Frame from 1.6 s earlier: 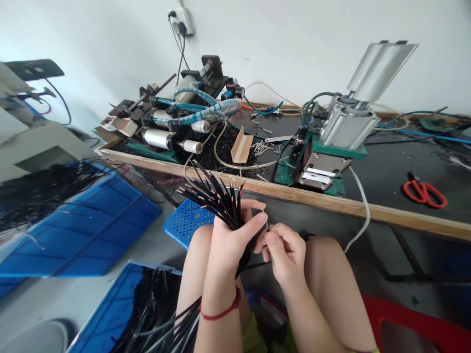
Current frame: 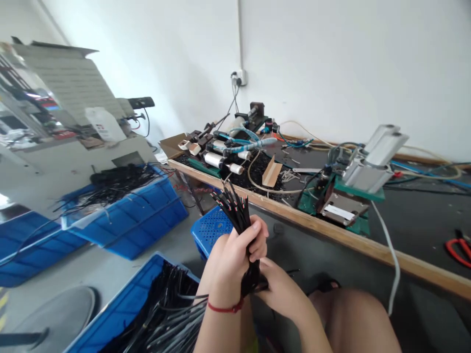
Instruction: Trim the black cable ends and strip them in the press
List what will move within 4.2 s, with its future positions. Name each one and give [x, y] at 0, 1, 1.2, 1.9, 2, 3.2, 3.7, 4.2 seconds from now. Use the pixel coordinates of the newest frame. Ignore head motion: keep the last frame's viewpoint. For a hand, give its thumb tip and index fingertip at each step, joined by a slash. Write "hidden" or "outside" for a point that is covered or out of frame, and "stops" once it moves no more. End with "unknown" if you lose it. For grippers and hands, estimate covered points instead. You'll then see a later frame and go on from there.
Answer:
bundle of black cables: [241, 224] [241, 226] [246, 227] [254, 227] [257, 228] [257, 228] [252, 228] [251, 229]
left hand: [262, 221]/[263, 237] [265, 222]/[262, 234] [268, 220]/[267, 236] [279, 226]/[270, 238] [278, 223]/[276, 236] [285, 235]/[282, 238] [278, 232]/[277, 238] [277, 230]/[279, 234]

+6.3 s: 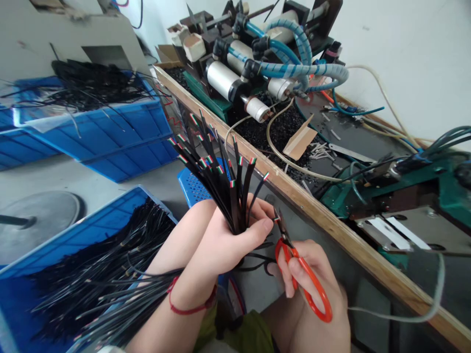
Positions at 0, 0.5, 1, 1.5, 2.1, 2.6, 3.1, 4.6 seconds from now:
red-handled scissors: [296, 265] [295, 264] [295, 264] [294, 264] [294, 264] [293, 264] [293, 265] outside
left hand: [280, 221]/[261, 231] [279, 222]/[262, 233] [277, 220]/[260, 232] [277, 219]/[259, 232] [277, 221]/[260, 234] [277, 220]/[259, 232] [278, 221]/[260, 234] [288, 221]/[272, 226]
right hand: [287, 256]/[290, 287] [287, 257]/[289, 288] [286, 256]/[291, 290] [286, 255]/[287, 289] [284, 255]/[286, 289] [284, 256]/[287, 290] [283, 256]/[287, 286] [390, 282]/[375, 270]

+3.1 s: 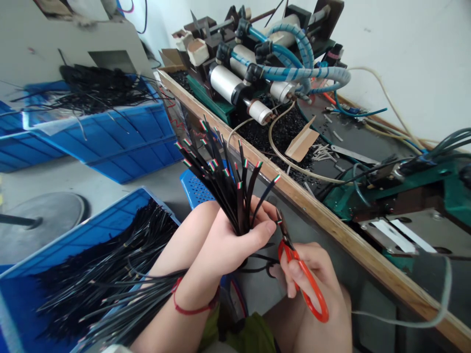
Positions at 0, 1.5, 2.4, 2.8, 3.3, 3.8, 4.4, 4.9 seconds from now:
bundle of black cables: [240, 214] [243, 209] [259, 196] [279, 194] [284, 198] [290, 202] [294, 190] [318, 187]
red-handled scissors: [296, 267] outside stops
left hand: [281, 223]/[263, 236] [292, 223]/[275, 228] [298, 201]/[285, 216] [315, 213]/[308, 214] unknown
right hand: [286, 258]/[290, 288] [395, 285]/[380, 273] [340, 230]/[305, 231] [316, 222]/[304, 239] unknown

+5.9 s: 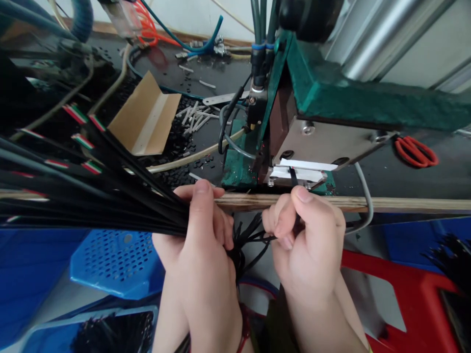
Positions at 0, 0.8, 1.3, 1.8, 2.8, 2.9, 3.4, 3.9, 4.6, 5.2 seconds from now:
bundle of black cables: [158, 208] [157, 208] [155, 210] outside hidden hidden outside outside hidden hidden
red-handled scissors: [414, 152] [414, 152] [414, 152] [414, 152] [414, 152] [414, 152] [392, 144] [398, 153] [384, 234] hidden
left hand: [208, 171]/[219, 203] [208, 179]/[220, 202] [207, 182]/[219, 205] unknown
right hand: [288, 183]/[277, 239] [283, 180]/[279, 234] [281, 198]/[263, 243] outside [156, 351]/[183, 328] [306, 229]/[289, 233] [383, 145]/[396, 137] [393, 130]/[401, 125] unknown

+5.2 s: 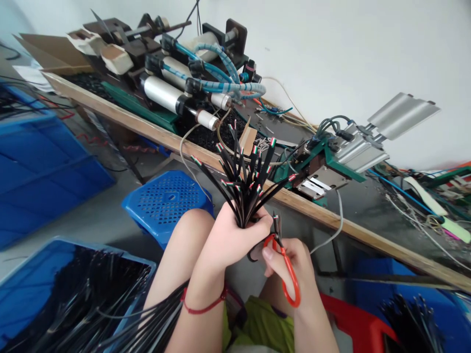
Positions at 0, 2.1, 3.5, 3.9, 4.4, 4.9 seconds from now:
bundle of black cables: [244, 208] [208, 198] hidden hidden hidden hidden
red-handled scissors: [282, 261] [416, 223] hidden hidden hidden hidden
left hand: [269, 220]/[266, 234] [251, 197]/[243, 200] unknown

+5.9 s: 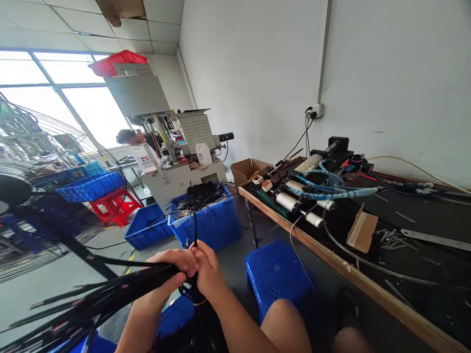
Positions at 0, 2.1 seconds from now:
bundle of black cables: [147, 279] [232, 182]
left hand: [188, 274]/[187, 269] [240, 171]/[238, 178]
right hand: [194, 246]/[186, 255] [251, 176]/[246, 181]

